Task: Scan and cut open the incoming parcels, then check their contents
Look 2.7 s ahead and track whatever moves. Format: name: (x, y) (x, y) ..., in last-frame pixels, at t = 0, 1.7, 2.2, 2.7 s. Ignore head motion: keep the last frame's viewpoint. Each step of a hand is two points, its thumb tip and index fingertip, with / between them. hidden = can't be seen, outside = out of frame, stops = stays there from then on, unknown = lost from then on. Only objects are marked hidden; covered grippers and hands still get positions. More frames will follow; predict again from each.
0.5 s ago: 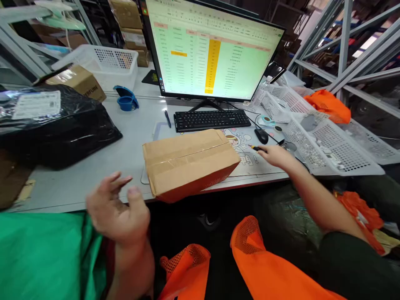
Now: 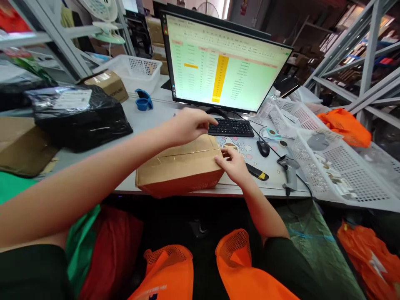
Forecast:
brown cardboard shipping box: (180, 165) (165, 182) (167, 170) (158, 171)
light blue product box: hidden (171, 170) (171, 170) (157, 173)
left hand: (204, 129)/(216, 125) (197, 119)/(188, 122) (141, 167)/(138, 177) (21, 194)/(4, 202)
right hand: (214, 158)/(216, 154) (219, 191)/(211, 183) (206, 163)/(216, 166) (162, 165)/(177, 159)

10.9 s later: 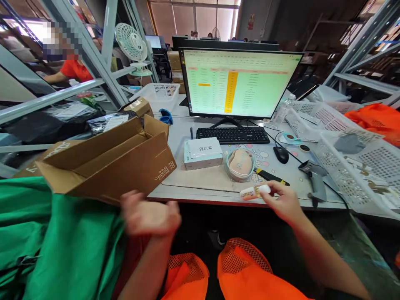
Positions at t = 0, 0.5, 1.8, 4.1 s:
grey barcode scanner: (315, 178) (319, 169) hidden (307, 175)
small white-capped bottle: (255, 193) (224, 147) (217, 168) (217, 168)
flat white sachet: (204, 148) (204, 148) (192, 126) (200, 147)
right hand: (260, 189)/(258, 189) (312, 174)/(312, 172) unknown

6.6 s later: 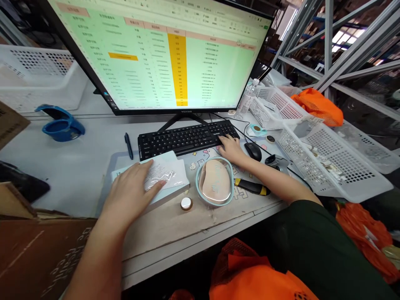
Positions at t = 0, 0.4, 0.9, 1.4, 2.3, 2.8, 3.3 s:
flat white sachet: (166, 173) (165, 173) (165, 173) (152, 172) (268, 205) (325, 221) hidden
left hand: (161, 178)/(151, 162) (161, 178)/(152, 162) (162, 179)/(151, 161) (152, 176)/(136, 178) unknown
right hand: (220, 147)/(219, 138) (205, 137)/(205, 129) (219, 148)/(216, 140) (217, 149)/(216, 140) unknown

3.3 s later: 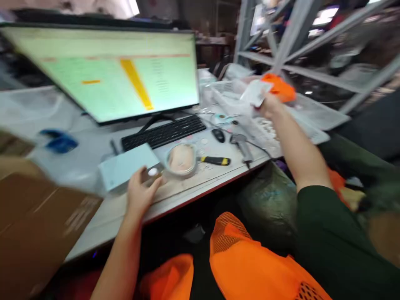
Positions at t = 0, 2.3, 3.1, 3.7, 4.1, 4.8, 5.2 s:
small white-capped bottle: (152, 174) (123, 207) stops
left hand: (161, 179)/(146, 169) (136, 199)/(129, 199) (137, 201)/(129, 203) (136, 200)/(129, 202) (136, 200)/(130, 202) (137, 200)/(130, 202) (134, 200)/(125, 199)

